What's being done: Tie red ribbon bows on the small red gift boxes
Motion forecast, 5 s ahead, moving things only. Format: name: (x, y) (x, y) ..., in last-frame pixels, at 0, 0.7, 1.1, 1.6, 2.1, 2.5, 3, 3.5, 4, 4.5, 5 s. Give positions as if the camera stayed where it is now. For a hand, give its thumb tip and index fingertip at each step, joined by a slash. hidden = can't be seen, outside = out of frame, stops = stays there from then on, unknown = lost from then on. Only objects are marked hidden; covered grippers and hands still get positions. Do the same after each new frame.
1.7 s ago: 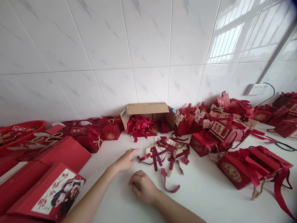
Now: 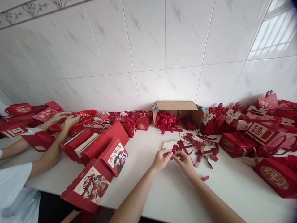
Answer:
dark red handle strap: (174, 149) (176, 150) (177, 151) (176, 152) (176, 151) (172, 151) (171, 153) (171, 154) (172, 152) stops
left hand: (173, 152)/(175, 151) (174, 153)/(175, 148) (175, 155)/(175, 156) (174, 154)/(176, 157) (173, 156)/(175, 157) (171, 154)/(174, 155) (169, 152)/(170, 154) (170, 152)/(170, 156) (172, 153)/(173, 155) (171, 153)/(174, 154) (172, 152)/(174, 157)

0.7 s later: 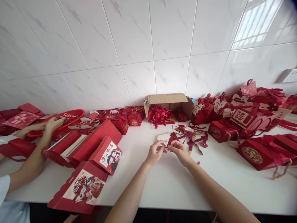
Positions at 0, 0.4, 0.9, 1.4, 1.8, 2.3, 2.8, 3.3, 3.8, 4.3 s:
dark red handle strap: (169, 143) (170, 144) (170, 144) (169, 144) (166, 145) (165, 146) (164, 148) (166, 145) stops
left hand: (167, 146)/(168, 142) (168, 148)/(168, 148) (168, 147)/(169, 150) (167, 149)/(168, 149) (164, 147)/(167, 147) (162, 146)/(164, 147) (163, 145)/(163, 149) (165, 146)/(166, 148) (164, 147)/(167, 147) (165, 146)/(167, 150)
right hand: (168, 146)/(170, 146) (169, 150)/(169, 148) (169, 150)/(168, 149) (169, 149)/(170, 148) (168, 147)/(168, 147) (165, 148)/(163, 147) (164, 151)/(164, 147) (167, 146)/(165, 147) stops

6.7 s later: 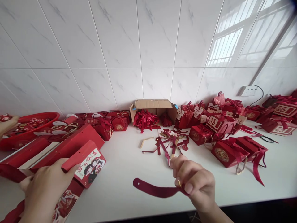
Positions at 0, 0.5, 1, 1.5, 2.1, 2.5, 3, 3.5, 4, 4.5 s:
dark red handle strap: (159, 191) (146, 189) (154, 174) (151, 173) (146, 173) (142, 176) (141, 180) (144, 193) (147, 199) (143, 199)
small red gift box with couple portrait: (87, 165) (135, 165) (157, 177) (155, 179) (157, 178) (157, 178) (156, 184) (157, 183) (156, 186) (153, 192)
left hand: (78, 162)/(71, 165) (125, 161)/(119, 144) (151, 169)/(151, 171) (151, 171)/(153, 172) (140, 179)/(146, 174) (130, 179)/(132, 182) (139, 173)/(143, 169) (146, 187)/(156, 184) (145, 200)/(154, 184) (146, 196)/(152, 185)
right hand: (189, 192)/(188, 196) (164, 180)/(164, 182) (161, 172)/(161, 173) (161, 169)/(161, 169) (160, 167)/(165, 169) (161, 168)/(165, 169) (158, 190)/(163, 189) (159, 193)/(163, 194) (158, 193)/(162, 193) (155, 196)/(158, 195)

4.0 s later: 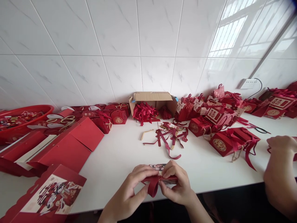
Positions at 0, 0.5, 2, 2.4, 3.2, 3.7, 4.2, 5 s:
dark red handle strap: (152, 186) (148, 186) (149, 173) (158, 171) (223, 134) stops
small red gift box with couple portrait: (159, 174) (156, 180) (156, 181) (163, 181) (216, 150) stops
dark red handle strap: (150, 143) (150, 143) (150, 143) (150, 143) (150, 143) (167, 151) (187, 189) (171, 191)
left hand: (149, 187)/(157, 173) (150, 184)/(155, 173) (152, 176)/(154, 179) (161, 175)/(160, 179) (145, 145)/(144, 142) (154, 161)/(149, 156) (158, 192)/(155, 192) (149, 205)/(154, 207)
right hand: (161, 180)/(166, 180) (158, 184)/(161, 182) (158, 181)/(165, 179) (167, 189)/(172, 163) (223, 163)/(238, 157) (171, 177)/(169, 166) (163, 193)/(164, 191) (157, 212)/(156, 210)

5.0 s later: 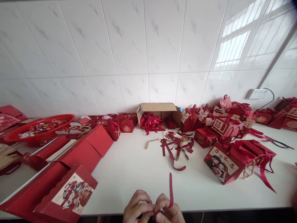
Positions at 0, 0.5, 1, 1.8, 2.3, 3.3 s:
dark red handle strap: (171, 195) (174, 190) (176, 188) (178, 185) (171, 167) (167, 182)
red gift box with scalloped flap: (69, 195) (69, 195) (73, 198) (161, 191) (163, 196) (164, 194)
left hand: (151, 210)/(155, 212) (118, 201)/(110, 196) (74, 193)/(42, 194) (158, 181)/(160, 178) (148, 171)/(152, 163) (165, 176)/(170, 173)
right hand: (159, 218)/(158, 216) (161, 205)/(158, 203) unknown

